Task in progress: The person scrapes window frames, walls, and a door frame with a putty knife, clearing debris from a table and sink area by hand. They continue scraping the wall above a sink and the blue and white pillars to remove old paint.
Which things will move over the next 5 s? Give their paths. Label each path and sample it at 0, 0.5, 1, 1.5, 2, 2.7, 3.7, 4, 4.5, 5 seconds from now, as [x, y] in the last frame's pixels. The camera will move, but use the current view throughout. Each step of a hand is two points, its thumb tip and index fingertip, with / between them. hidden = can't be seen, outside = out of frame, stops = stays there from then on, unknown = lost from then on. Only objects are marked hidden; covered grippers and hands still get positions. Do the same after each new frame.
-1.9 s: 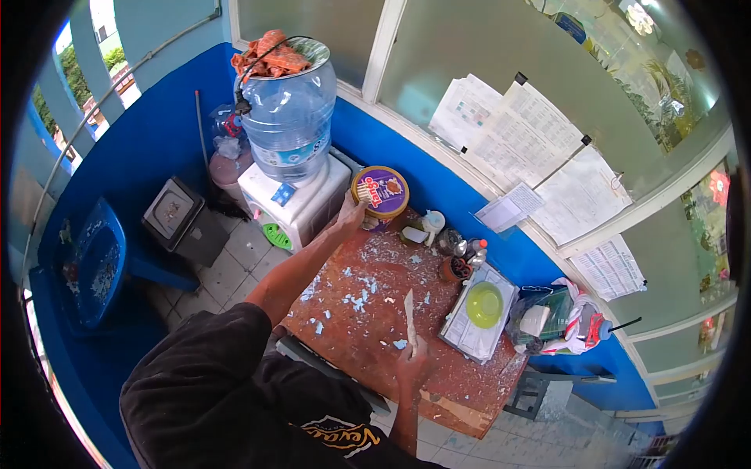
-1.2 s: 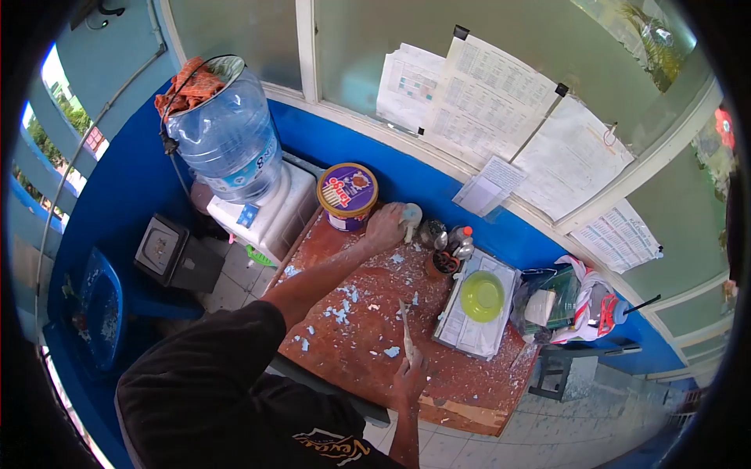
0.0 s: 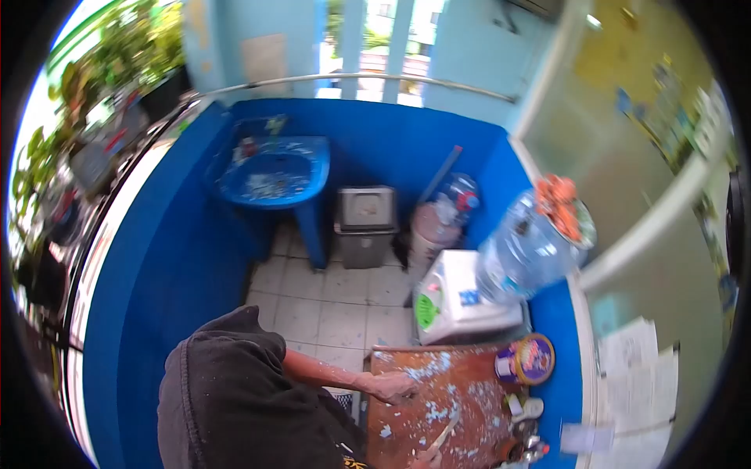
putty knife: [444, 435] [342, 376] [312, 337] [250, 236] [209, 140] [219, 80] [200, 61] [203, 57] [199, 33] [201, 15]
left hand: [401, 402]/[412, 397] [273, 295]/[287, 312] [81, 356]/[109, 378] [122, 245]/[130, 236] [149, 184]/[145, 174] [166, 172]/[152, 164] stops
right hand: [430, 443]/[432, 444] [331, 385]/[334, 386] [315, 364]/[318, 367] [287, 318]/[290, 322] [209, 155]/[212, 156] [224, 90]/[225, 83] [201, 71]/[205, 66] [203, 66]/[206, 59] [201, 43]/[205, 35] [205, 29]/[205, 17]

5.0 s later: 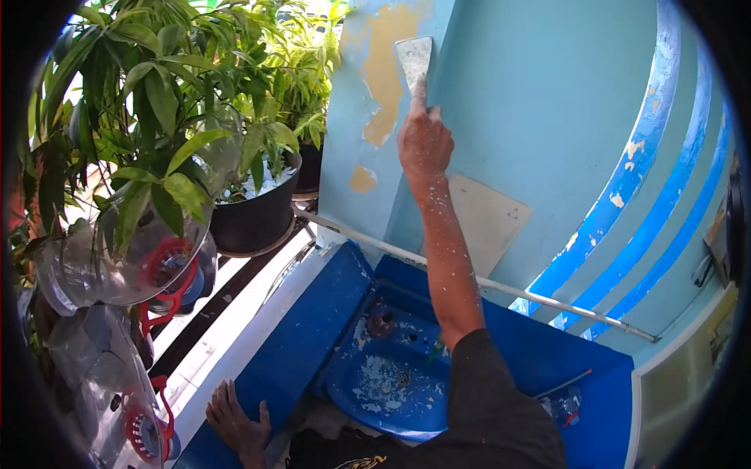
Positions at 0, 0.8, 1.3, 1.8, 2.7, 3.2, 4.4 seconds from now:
putty knife: [415, 70] [507, 263] [592, 263] [582, 268] [583, 263] [598, 239] [575, 278]
left hand: [260, 406]/[227, 385] [339, 262]/[339, 241] [453, 113]/[423, 77] [440, 113]/[426, 85] [415, 118]/[420, 85] [420, 117]/[421, 86] [410, 119]/[418, 84]
right hand: [414, 118]/[425, 83] [505, 302]/[515, 280] [589, 287]/[590, 286] [593, 284]/[596, 286] [592, 277]/[596, 283] [600, 266]/[606, 272] [586, 297]/[589, 301]

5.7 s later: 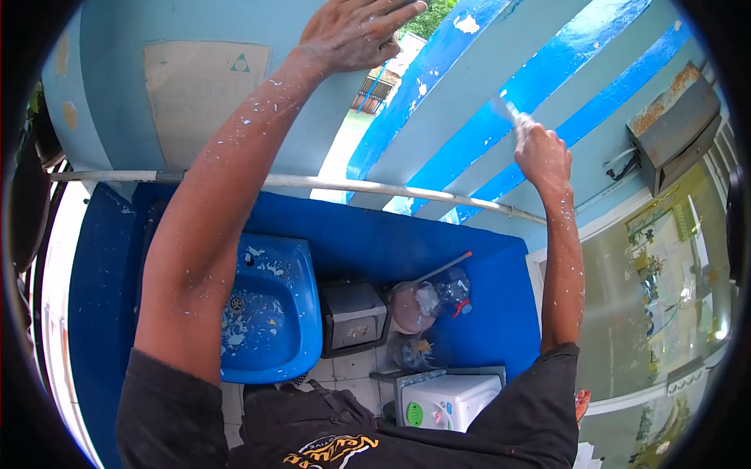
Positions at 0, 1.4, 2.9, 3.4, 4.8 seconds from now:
putty knife: [510, 114] [521, 88] [512, 99] [497, 115] [537, 61]
left hand: [394, 36]/outside [393, 37]/[417, 6] [390, 36]/[410, 10] unknown
right hand: [529, 135]/[530, 124] [522, 118]/[524, 111] [512, 126]/[515, 118] [512, 141]/[509, 135] [549, 80]/[542, 77]

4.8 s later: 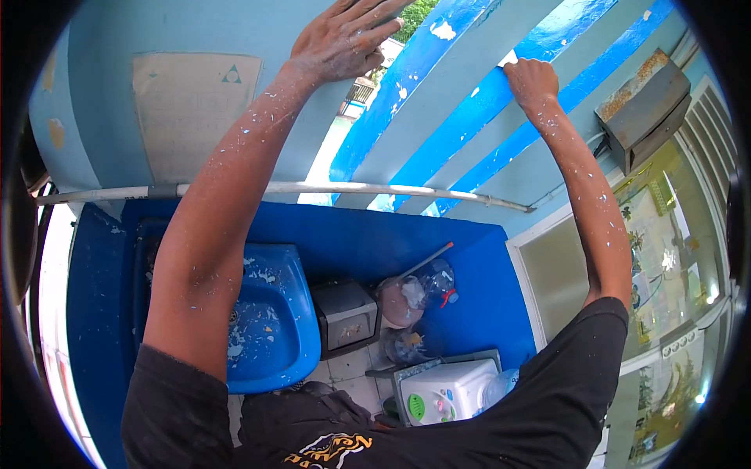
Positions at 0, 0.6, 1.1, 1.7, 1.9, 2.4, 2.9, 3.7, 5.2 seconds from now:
putty knife: [508, 61] [441, 155] [447, 172] [434, 179] [435, 177] [518, 193] [508, 177] [545, 151] [623, 60]
left hand: [380, 48]/[394, 24] [379, 47]/[393, 22] [377, 48]/[392, 23] [388, 47]/[392, 21] [378, 49]/[399, 15] [391, 48]/[417, 27] [465, 93]/[486, 47] [469, 89]/[506, 61] [464, 92]/[496, 56]
right hand: [519, 78]/[513, 75] [460, 164]/[461, 166] [456, 202]/[459, 202] [438, 208]/[441, 213] [443, 199]/[448, 204] [511, 215]/[515, 213] [526, 202]/[526, 176] [566, 173]/[567, 150] [624, 81]/[627, 78]

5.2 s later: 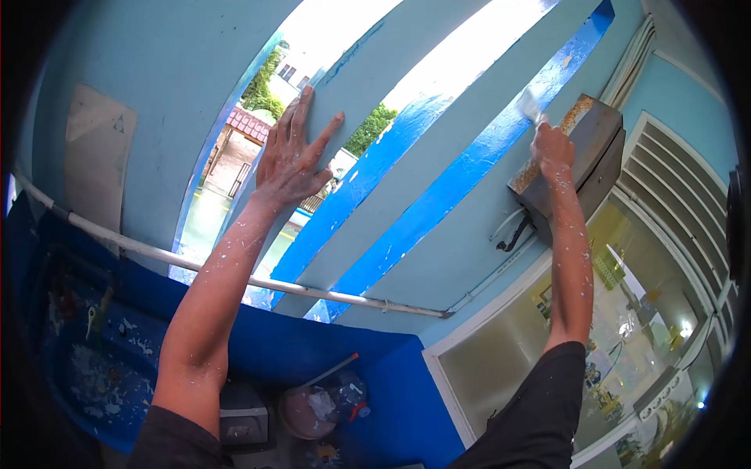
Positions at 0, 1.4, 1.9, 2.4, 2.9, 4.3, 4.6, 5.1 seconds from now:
putty knife: [533, 110] [514, 133] [478, 151] [527, 125] [522, 117] [408, 268] [392, 338] [333, 326]
right hand: [536, 134]/[541, 131] [532, 151]/[529, 145] [501, 149]/[500, 145] [537, 141]/[538, 138] [535, 134]/[537, 125] [426, 294]/[425, 288] [388, 364]/[387, 359] [332, 343]/[325, 344]

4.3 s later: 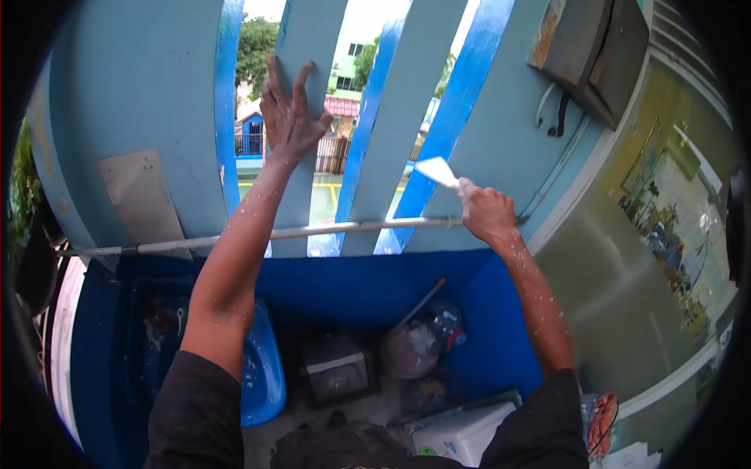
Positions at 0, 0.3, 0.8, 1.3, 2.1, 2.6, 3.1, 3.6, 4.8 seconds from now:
putty knife: [442, 175] [454, 253] [401, 254] [387, 259] [389, 242] [394, 254] [397, 254] [341, 272] [316, 249]
left hand: [324, 111]/[309, 61] [328, 105]/[318, 65] [328, 112]/[313, 70] [315, 111]/[312, 66] [336, 112]/[321, 73] [335, 112]/[322, 73] [338, 112]/[323, 76] [322, 115]/[310, 69] [320, 136]/[291, 90]
right hand: [468, 197]/[468, 191] [454, 281]/[454, 277] [403, 272]/[398, 274] [388, 276]/[382, 283] [393, 261]/[394, 259] [398, 269]/[386, 277] [397, 271]/[386, 278] [351, 300]/[352, 286] [330, 270]/[332, 267]

